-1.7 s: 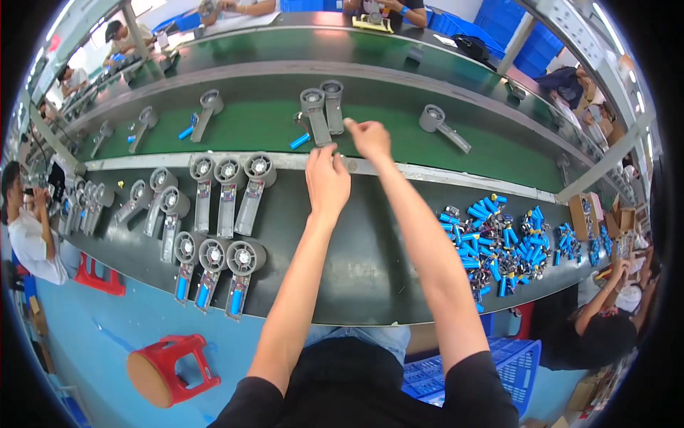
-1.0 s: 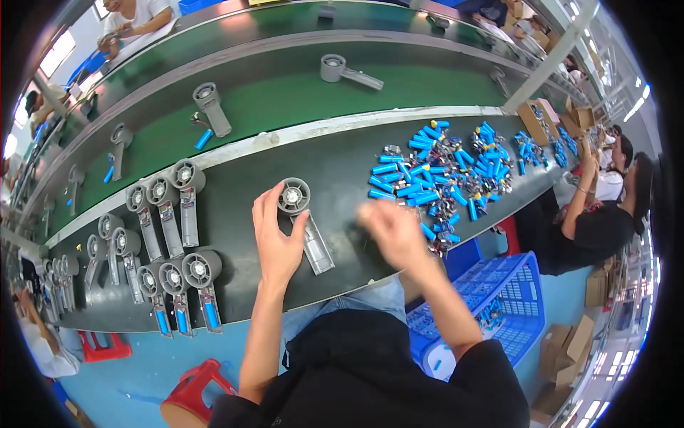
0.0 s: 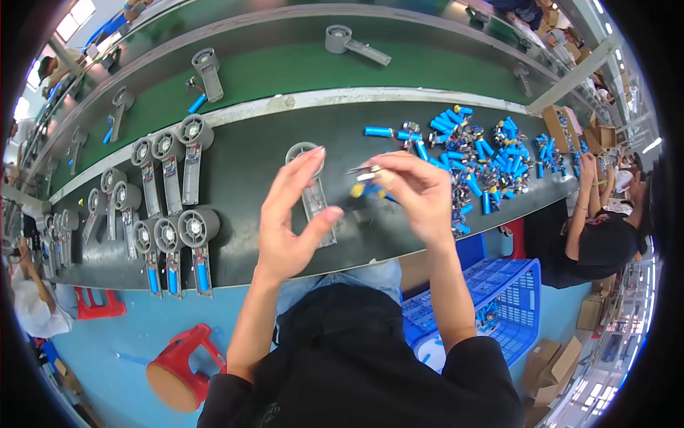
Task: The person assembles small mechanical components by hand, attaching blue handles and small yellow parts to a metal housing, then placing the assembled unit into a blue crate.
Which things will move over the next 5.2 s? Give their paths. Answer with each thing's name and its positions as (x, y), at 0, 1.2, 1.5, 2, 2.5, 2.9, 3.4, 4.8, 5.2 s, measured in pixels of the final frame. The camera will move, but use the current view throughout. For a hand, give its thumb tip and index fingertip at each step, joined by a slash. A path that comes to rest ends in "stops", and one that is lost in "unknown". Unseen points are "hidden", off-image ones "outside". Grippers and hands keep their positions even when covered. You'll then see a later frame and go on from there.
blue battery with circuit board: (367, 182) (277, 232) (294, 233) (264, 224) (264, 210) (276, 208) (290, 206) (288, 209) (289, 211)
blue battery with circuit board: hidden (309, 253) (348, 268) (363, 210) (376, 204) stops
left hand: (331, 204)/(319, 158) (254, 215)/(267, 191) (279, 223)/(291, 202) (280, 227)/(270, 218) (292, 214)/(288, 210) (281, 211)/(288, 200) (290, 220)/(292, 197) stops
right hand: (375, 178)/(370, 159) (311, 240)/(307, 230) (319, 250)/(312, 257) (336, 203)/(333, 194) (304, 204)/(296, 195) (301, 214)/(298, 205) (304, 211)/(303, 207) stops

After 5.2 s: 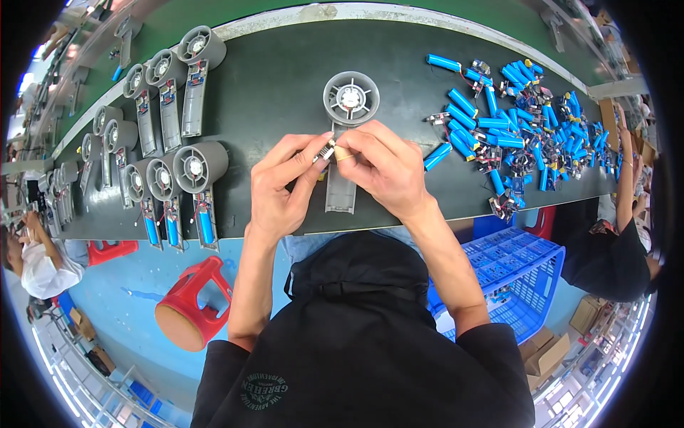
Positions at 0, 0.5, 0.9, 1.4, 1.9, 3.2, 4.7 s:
grey fan housing: (347, 126) (347, 126) (347, 126) outside outside stops
grey fan housing: outside outside outside outside outside (378, 116) (378, 116)
blue battery with circuit board: (325, 152) (324, 156) (326, 152) outside outside stops
blue battery with circuit board: (447, 64) (447, 64) (447, 64) (447, 64) (447, 64) (334, 170) (323, 137)
left hand: (321, 162)/(331, 134) (320, 162)/(330, 137) (324, 158)/(335, 133) outside outside (327, 167)/(332, 129) (351, 127)/(350, 129)
right hand: (341, 146)/(347, 142) (340, 152)/(346, 148) (340, 160)/(347, 148) outside (430, 42)/(434, 35) (411, 147)/(411, 130) (368, 131)/(368, 119)

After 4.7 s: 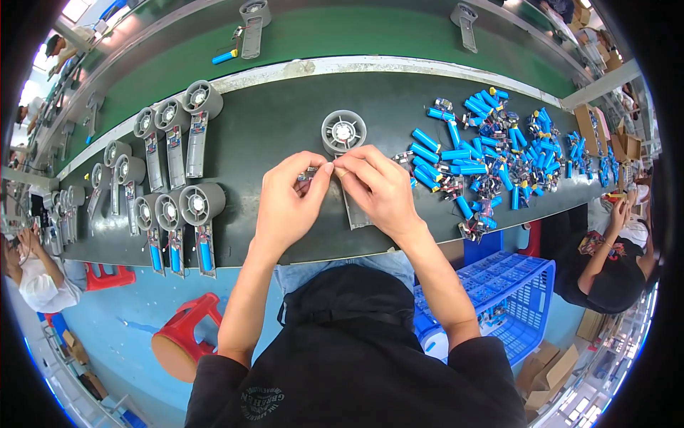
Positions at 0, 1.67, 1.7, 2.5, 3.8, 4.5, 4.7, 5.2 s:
grey fan housing: (347, 155) (347, 155) (347, 155) (347, 155) (316, 13) (286, 3) stops
grey fan housing: (466, 26) (466, 26) (466, 26) (466, 26) (466, 26) (343, 64) (327, 157) (341, 181)
blue battery with circuit board: (306, 180) (315, 193) (315, 193) (323, 193) (295, 8) (261, 26) stops
left hand: (327, 170)/(327, 171) (321, 189)/(325, 160) (321, 189)/(325, 160) (323, 195)/(332, 169) (298, 28)/(290, 19) (314, 68)/(283, 46) (337, 146)/(310, 106) (347, 168)/(329, 120)
right hand: (343, 172)/(342, 162) (342, 178)/(342, 169) (342, 178)/(342, 170) (343, 179)/(343, 175) (320, 24)/(331, 9) (355, 115)/(368, 84) (358, 208)/(363, 175) (450, 127)/(454, 108)

